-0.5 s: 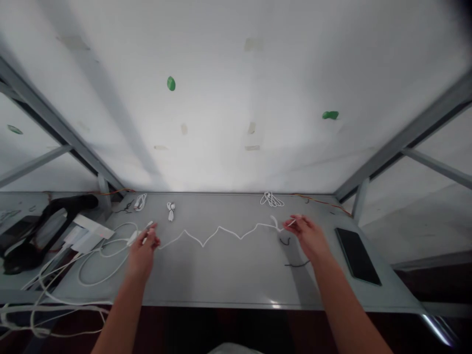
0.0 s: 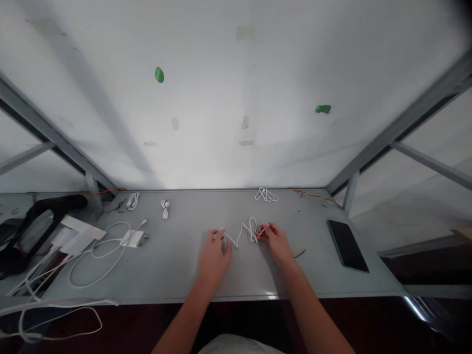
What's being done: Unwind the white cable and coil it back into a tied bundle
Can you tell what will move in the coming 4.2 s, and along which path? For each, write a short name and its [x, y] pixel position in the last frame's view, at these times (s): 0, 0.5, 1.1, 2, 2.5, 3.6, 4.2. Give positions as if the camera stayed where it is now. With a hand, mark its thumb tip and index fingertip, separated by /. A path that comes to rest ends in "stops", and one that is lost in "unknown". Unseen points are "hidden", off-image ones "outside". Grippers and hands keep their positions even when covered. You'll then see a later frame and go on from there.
white cable: [244, 232] [242, 232] [237, 232] [236, 235] [222, 238] [217, 237] [218, 241]
left hand: [226, 240]/[224, 231] [240, 238]/[239, 236] [237, 240]/[237, 233] [203, 226]/[204, 221] [151, 227]/[151, 227] [143, 227]/[140, 227] [174, 236]/[173, 235]
right hand: [262, 222]/[262, 228] [251, 228]/[251, 232] [244, 233]/[247, 237] [268, 221]/[271, 220] [294, 215]/[300, 211] [297, 206]/[297, 207] [255, 226]/[257, 236]

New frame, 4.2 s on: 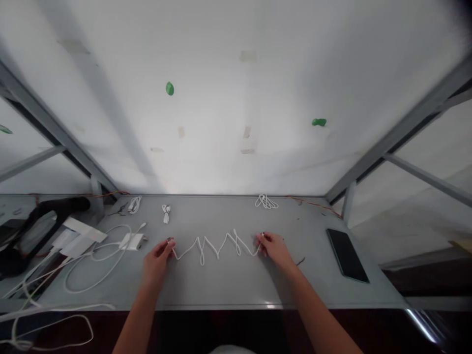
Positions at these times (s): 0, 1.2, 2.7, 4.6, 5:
white cable: [218, 248] [226, 249] [226, 255] [226, 249] [230, 252]
left hand: [174, 241]/[172, 241] [216, 252]/[215, 251] [220, 245]/[222, 251] [224, 244]/[228, 248] [232, 250]/[234, 251]
right hand: [255, 234]/[257, 243] [236, 248]/[233, 248] [237, 245]/[233, 239] [237, 247]/[231, 242] [230, 242]/[226, 244]

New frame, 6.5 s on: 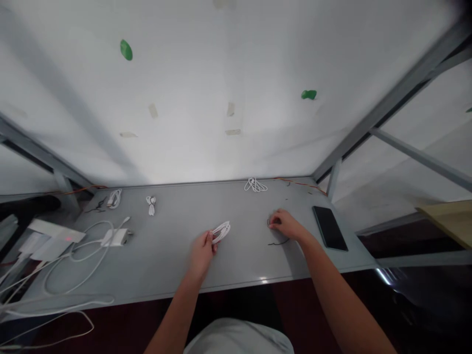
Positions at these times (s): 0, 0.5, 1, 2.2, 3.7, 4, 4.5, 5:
white cable: [221, 232] [220, 229] [217, 231] [224, 234] [217, 244] [215, 244] [223, 236] [221, 240]
short black twist tie: [270, 224] [272, 221] [274, 220] [228, 239] hidden hidden hidden [222, 239]
left hand: [216, 230]/[220, 236] [216, 227]/[221, 231] [214, 228]/[218, 232] [221, 233]/[224, 240] [221, 239]/[223, 242] [221, 246]/[224, 241] [223, 235]/[222, 239] [221, 238]/[221, 238]
right hand: [271, 226]/[271, 226] [274, 225]/[275, 222] [274, 223]/[276, 225] [228, 237]/[226, 239] [222, 246]/[217, 249] [224, 245]/[217, 247] [225, 242]/[216, 243] [228, 240]/[220, 245]

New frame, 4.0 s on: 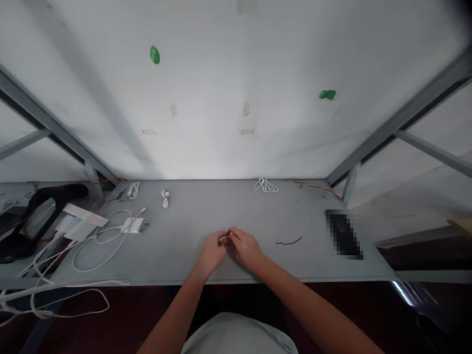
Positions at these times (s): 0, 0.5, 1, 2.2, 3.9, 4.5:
white cable: [224, 239] [232, 231] [230, 235] [230, 249] [232, 242] [220, 216]
short black twist tie: hidden hidden [231, 234] [231, 250] hidden [220, 217]
left hand: [230, 241]/[233, 237] [232, 231]/[232, 235] [230, 233]/[230, 234] [234, 251]/[233, 253] [230, 243]/[233, 242] [217, 217]/[217, 212]
right hand: [232, 241]/[226, 242] [234, 237]/[225, 238] [237, 236]/[229, 240] [235, 248]/[235, 249] [231, 241]/[241, 241] [236, 225]/[236, 211]

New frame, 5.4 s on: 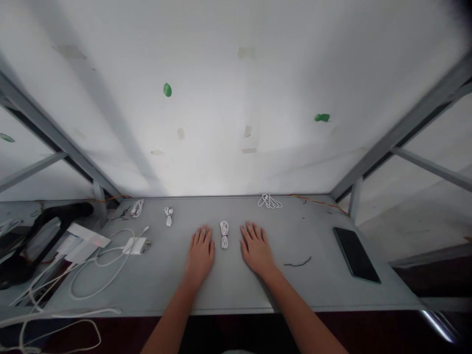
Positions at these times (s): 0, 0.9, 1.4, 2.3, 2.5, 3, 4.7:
white cable: [224, 235] [224, 235] [224, 235] [224, 227] [197, 218] [175, 218] [175, 218]
white cable: [269, 202] [269, 202] [269, 202] [268, 199] [263, 201] [237, 234] [223, 237]
left hand: [212, 241]/[212, 229] [212, 241]/[212, 229] [212, 241]/[212, 229] [228, 251]/[236, 239] [200, 236]/[208, 227] [218, 237]/[221, 232] [205, 233]/[203, 227]
right hand: [243, 241]/[241, 227] [243, 241]/[241, 227] [243, 241]/[241, 227] [259, 207]/[264, 197] [259, 210]/[259, 202] [257, 239]/[249, 226] [259, 239]/[251, 231]

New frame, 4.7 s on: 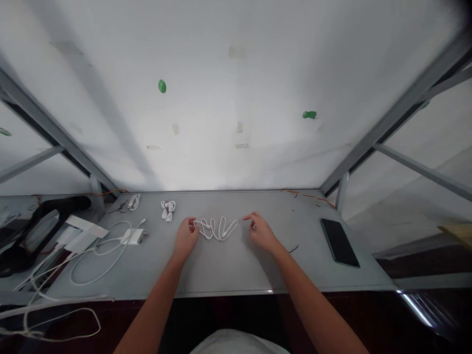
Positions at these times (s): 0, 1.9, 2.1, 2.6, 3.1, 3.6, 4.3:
white cable: [217, 228] [225, 218] [226, 226] [228, 227] [231, 233] [233, 234] [228, 238]
right hand: [250, 229]/[243, 222] [288, 208]/[291, 213] [265, 216]/[267, 221] [273, 213]/[272, 213] [242, 234]/[238, 234] [260, 223]/[260, 222] [233, 248]/[231, 243]

